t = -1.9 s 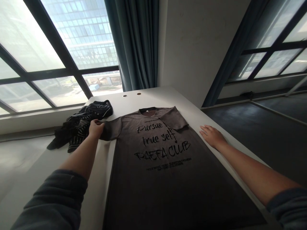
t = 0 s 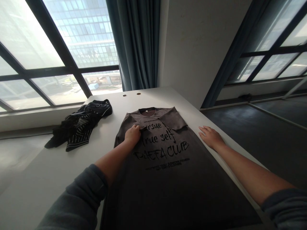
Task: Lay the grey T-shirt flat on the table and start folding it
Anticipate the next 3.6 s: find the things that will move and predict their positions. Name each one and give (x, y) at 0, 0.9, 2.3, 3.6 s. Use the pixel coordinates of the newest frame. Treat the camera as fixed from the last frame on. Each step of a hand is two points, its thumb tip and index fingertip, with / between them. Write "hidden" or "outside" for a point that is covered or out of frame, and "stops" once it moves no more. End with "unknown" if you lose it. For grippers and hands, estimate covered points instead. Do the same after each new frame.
left hand: (139, 131)/(140, 131) (136, 124)/(136, 124) (123, 116)/(123, 114) (121, 127)/(118, 128)

